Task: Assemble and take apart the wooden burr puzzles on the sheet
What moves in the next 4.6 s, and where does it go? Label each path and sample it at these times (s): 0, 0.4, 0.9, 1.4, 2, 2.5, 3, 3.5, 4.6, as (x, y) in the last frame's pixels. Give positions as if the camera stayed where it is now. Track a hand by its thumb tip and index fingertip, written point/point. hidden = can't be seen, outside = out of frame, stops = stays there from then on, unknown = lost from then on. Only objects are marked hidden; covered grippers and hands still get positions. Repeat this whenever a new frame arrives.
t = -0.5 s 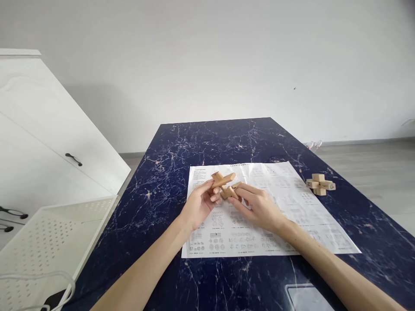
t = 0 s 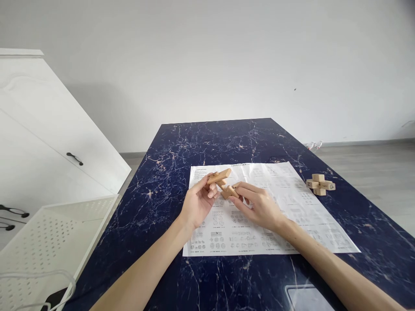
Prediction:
flat slotted wooden piece: (219, 176) (222, 177) (222, 179) (220, 179) (221, 188) (216, 185) (217, 190) (211, 172) (216, 184)
flat notched wooden piece: (224, 187) (228, 187) (230, 188) (231, 187) (233, 193) (231, 192) (232, 194) (231, 175) (241, 196)
left hand: (209, 176)/(216, 175) (214, 177)/(221, 176) (214, 177)/(218, 180) (211, 176)/(216, 179) (217, 183)/(226, 190) (214, 181)/(224, 187) (214, 186)/(220, 198) (208, 171)/(211, 183) (214, 186)/(213, 187)
right hand: (232, 197)/(238, 205) (234, 195)/(239, 203) (235, 194)/(237, 199) (236, 191)/(234, 195) (234, 197)/(234, 202) (234, 197)/(234, 203) (236, 198)/(233, 201) (245, 180)/(245, 195) (244, 185)/(248, 185)

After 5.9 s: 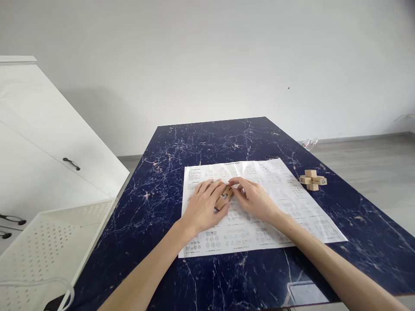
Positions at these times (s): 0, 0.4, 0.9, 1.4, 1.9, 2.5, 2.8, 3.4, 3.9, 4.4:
flat slotted wooden piece: (205, 183) (196, 179) (185, 174) (170, 176) (175, 169) (189, 173) (193, 171) (187, 175) (184, 177) (183, 178)
flat notched wooden piece: (222, 201) (215, 187) (203, 185) (203, 185) (203, 185) (203, 185) (203, 185) (207, 184) (204, 186) (202, 188)
flat notched wooden piece: (225, 193) (212, 183) (199, 178) (199, 178) (199, 178) (199, 178) (199, 178) (203, 178) hidden hidden
left hand: (230, 204)/(230, 185) (211, 192)/(217, 179) (186, 179)/(191, 172) (175, 176)/(164, 172) (175, 171)/(176, 176) (186, 172)/(192, 169) (190, 174)/(195, 168) (209, 188)/(210, 178) (211, 187)/(211, 184) (210, 188)/(210, 181)

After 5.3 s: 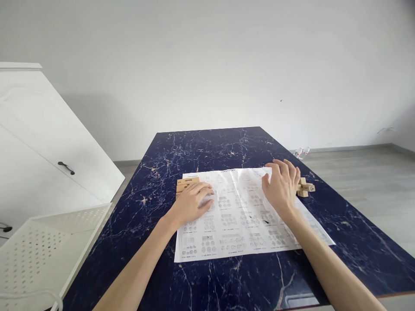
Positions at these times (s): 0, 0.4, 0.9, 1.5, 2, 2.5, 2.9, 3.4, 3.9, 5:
chunky wooden cross burr puzzle: (303, 187) (293, 184) (280, 180) (266, 177) (230, 196) (226, 199) (220, 195) (220, 197) (221, 198) (222, 203)
left hand: (212, 201)/(214, 196) (229, 220)/(230, 208) (228, 220)/(230, 209) (226, 217)/(228, 210) (230, 204)/(223, 189) (234, 212)/(230, 195) (228, 204)/(225, 192) (229, 207)/(223, 191) (230, 208)/(223, 190) (232, 217)/(229, 200)
right hand: (268, 175)/(265, 167) (285, 176)/(282, 166) (291, 180)/(289, 172) (270, 168)/(274, 165) (232, 187)/(233, 183) (235, 186)/(231, 188) (225, 203)/(228, 209) (228, 205)/(226, 210) (227, 207)/(226, 210) (224, 211)/(222, 218)

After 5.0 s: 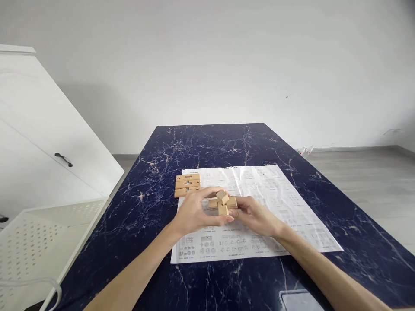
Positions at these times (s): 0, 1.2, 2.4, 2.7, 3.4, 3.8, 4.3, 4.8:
chunky wooden cross burr puzzle: (223, 203) (224, 200) (225, 205) (227, 208) (226, 205) (224, 202) (224, 201) (233, 191)
left hand: (234, 218)/(231, 200) (234, 216)/(226, 188) (230, 204)/(225, 217) (231, 203)/(229, 225) (231, 204)/(229, 220) (229, 198)/(228, 217) (227, 191)/(227, 213) (238, 216)/(224, 179)
right hand: (225, 211)/(223, 218) (228, 204)/(226, 211) (223, 224)/(222, 188) (224, 226)/(221, 199) (222, 220)/(222, 195) (221, 216)/(223, 192) (219, 210)/(222, 192) (241, 188)/(226, 193)

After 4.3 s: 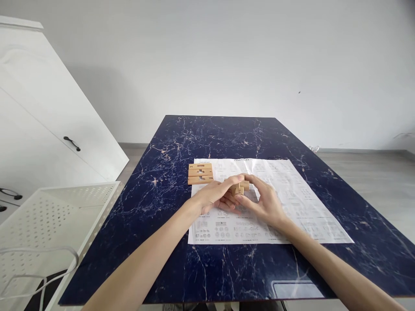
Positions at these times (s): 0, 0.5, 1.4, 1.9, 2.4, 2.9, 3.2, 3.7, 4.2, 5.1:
chunky wooden cross burr puzzle: (239, 187) (249, 178) (241, 188) (246, 197) (246, 195) (238, 190) (236, 188) (238, 190) stops
square wooden puzzle bar: hidden hidden hidden hidden hidden (262, 180) (256, 183) (251, 186) (254, 185) hidden
left hand: (245, 177)/(242, 198) (255, 201)/(240, 166) (254, 204)/(249, 176) (250, 206)/(248, 191) (250, 203)/(248, 191) (248, 201)/(241, 176) (247, 205)/(240, 178) (250, 210)/(242, 182) (249, 210)/(240, 181) (251, 209)/(242, 186)
right hand: (235, 195)/(236, 179) (257, 176)/(240, 181) (249, 185)/(233, 184) (239, 206)/(234, 198) (233, 206)/(236, 200) (254, 180)/(255, 184) (243, 190)/(249, 184) (244, 192)/(243, 183) (246, 188)/(245, 184) (243, 191)/(243, 193)

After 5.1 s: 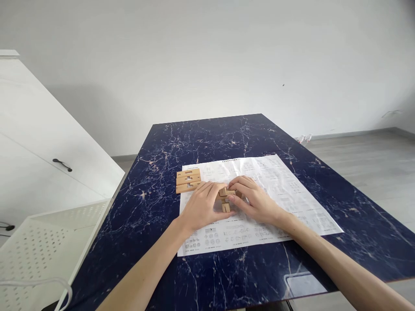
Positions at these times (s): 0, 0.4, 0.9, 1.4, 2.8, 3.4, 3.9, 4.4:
chunky wooden cross burr puzzle: (225, 198) (225, 199) (227, 199) (223, 198) (227, 196) (227, 202) (203, 202) (181, 203)
left hand: (238, 214)/(228, 190) (239, 215)/(229, 190) (240, 213)/(231, 192) (234, 204)/(223, 185) (238, 210)/(230, 182) (235, 209)/(236, 196) (217, 200)/(224, 199) (201, 197)/(214, 194)
right hand: (229, 196)/(230, 198) (229, 196)/(232, 198) (233, 194)/(241, 203) (235, 189)/(243, 204) (234, 186)/(229, 184) (236, 186)/(232, 183) stops

